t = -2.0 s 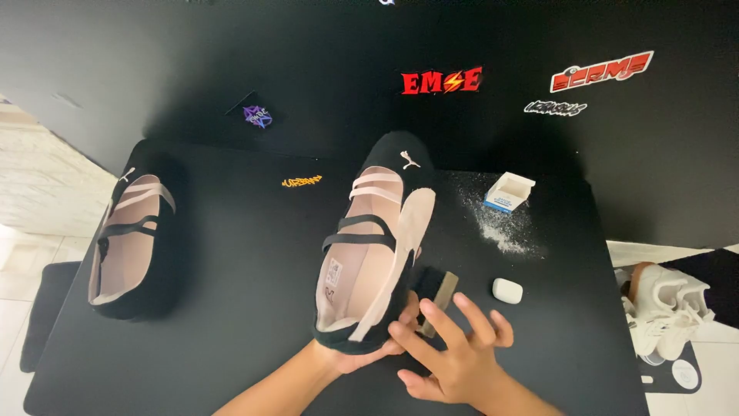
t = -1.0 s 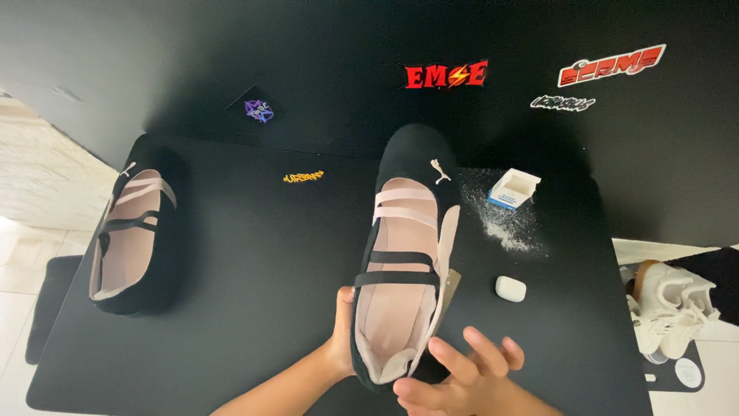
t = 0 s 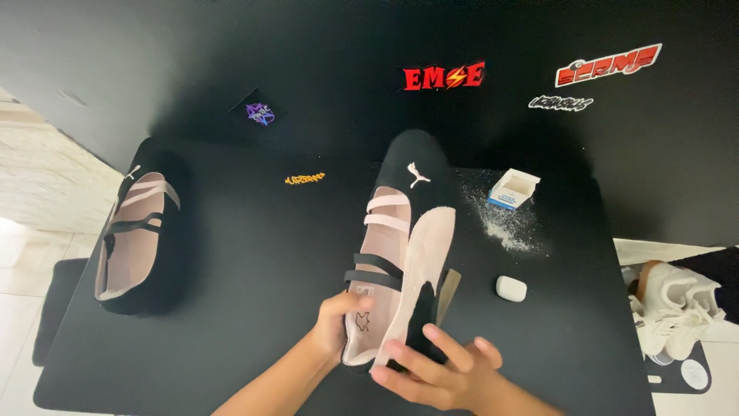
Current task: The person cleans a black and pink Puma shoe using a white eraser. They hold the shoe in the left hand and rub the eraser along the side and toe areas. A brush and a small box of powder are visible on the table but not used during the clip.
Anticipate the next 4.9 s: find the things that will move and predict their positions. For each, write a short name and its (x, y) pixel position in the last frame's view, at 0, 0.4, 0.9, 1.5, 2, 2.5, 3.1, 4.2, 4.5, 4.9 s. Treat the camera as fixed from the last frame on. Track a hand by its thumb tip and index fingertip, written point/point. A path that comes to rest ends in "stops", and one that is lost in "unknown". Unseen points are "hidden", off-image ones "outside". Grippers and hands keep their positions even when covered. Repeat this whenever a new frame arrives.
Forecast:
black and pink Puma shoe: (401, 260) (411, 272) (411, 274) (408, 283) (405, 280) (386, 276) (312, 270) (351, 311) stops
white eraser: (512, 289) (512, 289) (512, 289) (512, 289) (512, 289) (512, 289) (496, 289) (350, 346) (342, 362) (337, 352)
left hand: (370, 303)/(398, 298) (386, 311)/(399, 309) (386, 314)/(395, 310) (390, 325)/(395, 321) (385, 319)/(375, 322) (381, 293)/(393, 297) (304, 278)/(350, 247) (327, 322)/(334, 325) (326, 321)/(337, 324) (330, 320)/(343, 317)
right hand: (376, 377)/(378, 361) (389, 395)/(402, 339) (406, 392)/(399, 353) (397, 406)/(408, 349) (412, 385)/(407, 376) (513, 311)/(509, 272) (485, 309)/(486, 280) (362, 373)/(360, 353) (359, 376)/(358, 350) (356, 371)/(354, 347)

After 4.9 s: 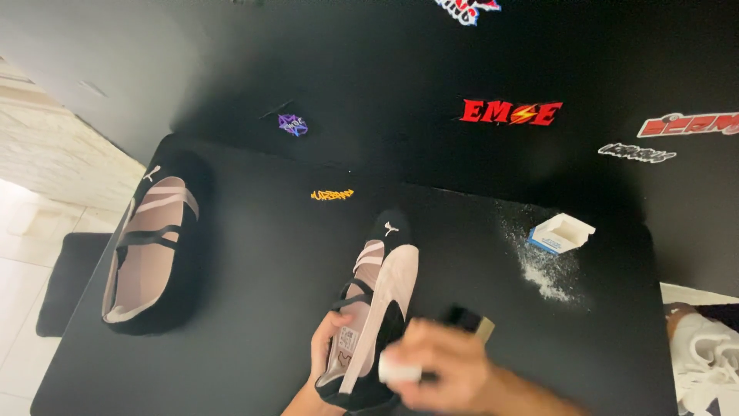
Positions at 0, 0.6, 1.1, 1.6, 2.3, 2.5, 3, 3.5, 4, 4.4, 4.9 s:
black and pink Puma shoe: (374, 310) (376, 311) (381, 313) (356, 298) (365, 303) (364, 300) (364, 282) (363, 287) (362, 285) (359, 288) (360, 293)
white eraser: (400, 369) (404, 329) (404, 327) (395, 388) (396, 349) (399, 334) outside (391, 392) (393, 375) (391, 386) (394, 347)
left hand: (352, 316)/(364, 314) (354, 316)/(366, 320) (358, 317)/(370, 314) (337, 326)/(355, 332) (347, 312)/(360, 310) (345, 312)/(369, 295) (345, 293)/(369, 291) (344, 297)/(371, 286) (349, 286)/(366, 282) (339, 299)/(366, 284) (341, 302)/(367, 289)
right hand: (388, 377)/(389, 353) (398, 337)/(392, 318) (402, 334)/(394, 319) (383, 386)/(389, 376) (387, 356)/(393, 336) (392, 342)/(397, 327) (383, 379)/(372, 384) (388, 353)/(385, 340) (389, 343)/(381, 332) (387, 357)/(382, 341) (387, 327)/(381, 311)

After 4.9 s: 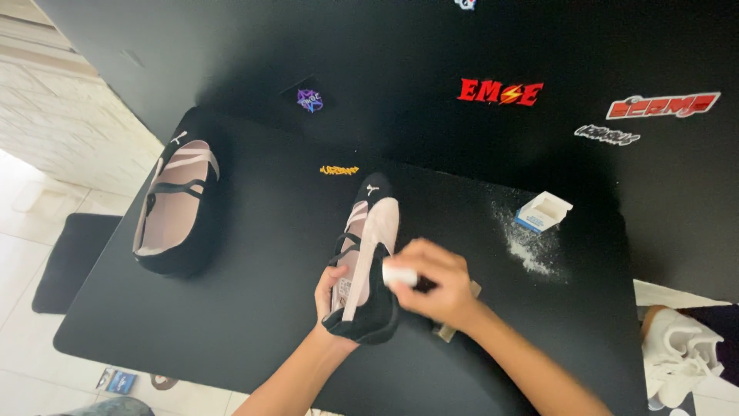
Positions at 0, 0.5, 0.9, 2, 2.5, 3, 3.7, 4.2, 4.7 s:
white eraser: (400, 274) (402, 270) (403, 292) (393, 327) (399, 302) (396, 336) (407, 285) (407, 291) (406, 292)
right hand: (390, 279)/(386, 262) (392, 274)/(389, 259) (395, 292)/(387, 280) (381, 335)/(376, 319) (390, 307)/(383, 295) (386, 335)/(379, 328) (396, 292)/(392, 277) (392, 302)/(390, 283) (392, 300)/(388, 284)

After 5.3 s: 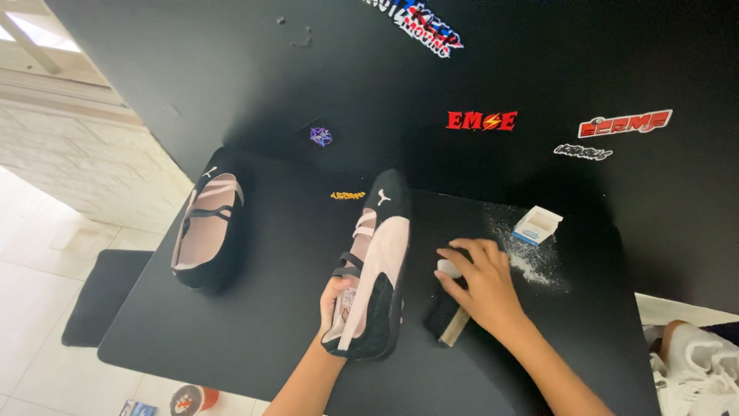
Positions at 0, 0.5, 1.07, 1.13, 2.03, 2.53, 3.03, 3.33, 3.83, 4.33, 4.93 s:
black and pink Puma shoe: (372, 266) (369, 198) (361, 213) (362, 213) (399, 235) (394, 228) (404, 250) (374, 218) (364, 220) stops
white eraser: (448, 268) (444, 253) (444, 253) (444, 253) (444, 253) (444, 253) (444, 253) (444, 253) (447, 260) (491, 250) (505, 260)
wooden brush with black bristles: (448, 321) (449, 305) (456, 244) (437, 277) (420, 279) (481, 242) (442, 272) (452, 289) (426, 315) stops
left hand: (350, 283)/(363, 283) (342, 218)/(361, 235) (344, 239)/(364, 251) (345, 242)/(358, 244) (372, 250)/(390, 259) (376, 251)/(385, 260) (377, 269)/(396, 281) (350, 241)/(372, 251) (342, 241)/(355, 254) (337, 240)/(340, 250) (339, 240)/(344, 249)
right hand: (440, 275)/(440, 251) (426, 322)/(442, 263) (419, 285)/(432, 255) (412, 308)/(422, 275) (398, 313)/(415, 281) (433, 276)/(461, 249) (420, 285)/(445, 263) (437, 310)/(449, 272) (457, 263)/(439, 253) (503, 249)/(479, 232) (520, 238)/(487, 256)

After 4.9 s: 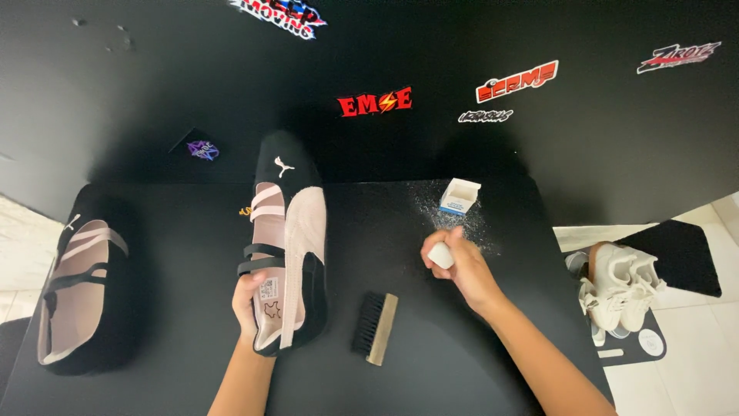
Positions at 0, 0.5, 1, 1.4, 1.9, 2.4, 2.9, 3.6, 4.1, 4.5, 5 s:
white eraser: (440, 255) (447, 262) (432, 251) (449, 260) (448, 261) (458, 268) (445, 262) (446, 253) (437, 249) (441, 250) (429, 262)
left hand: (264, 276)/(273, 283) (266, 277)/(272, 291) (275, 290)/(272, 278) (275, 295)/(271, 283) (267, 276)/(280, 284) (271, 285)/(278, 290) (280, 290)/(273, 289) (270, 280)/(279, 290) (278, 290)/(276, 288) (266, 293)/(275, 291) (298, 319)/(267, 282)
right hand: (450, 230)/(423, 253) (445, 235)/(436, 269) (435, 247)/(416, 241) (463, 232)/(429, 263) (422, 257)/(419, 251) (450, 245)/(447, 268) (427, 276)/(438, 250) (433, 263)/(444, 253) (427, 258)/(426, 243) (434, 249)/(420, 246) (433, 259)/(412, 246)

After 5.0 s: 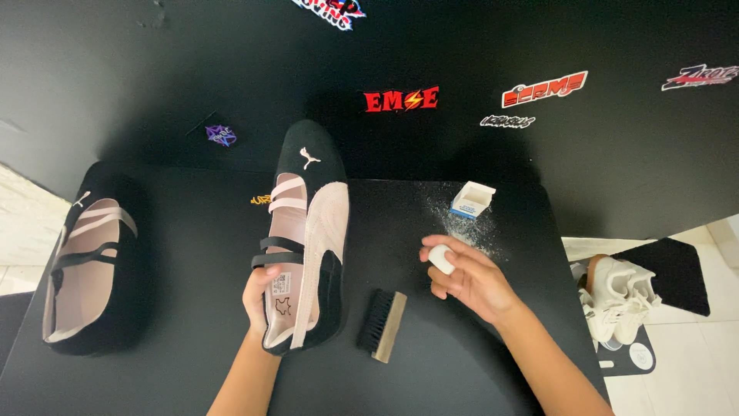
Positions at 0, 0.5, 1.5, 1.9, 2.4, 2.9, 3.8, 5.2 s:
black and pink Puma shoe: (305, 237) (305, 237) (306, 238) (304, 238) (304, 239) (305, 241) (314, 245) (371, 301)
white eraser: (442, 259) (445, 264) (436, 257) (458, 250) (459, 267) (446, 264) (457, 265) (457, 293)
left hand: (306, 309)/(278, 270) (278, 266)/(289, 282) (287, 282)/(283, 286) (287, 280)/(283, 279) (297, 295)/(280, 275) (278, 272)/(300, 280) (284, 272)/(312, 277) (342, 311)/(392, 323)
right hand: (444, 257)/(423, 242) (436, 252)/(425, 254) (427, 270)/(421, 249) (450, 251)/(448, 255) (453, 248)/(439, 261) (444, 249)/(434, 256) (462, 239)/(443, 266) (444, 302)/(459, 285)

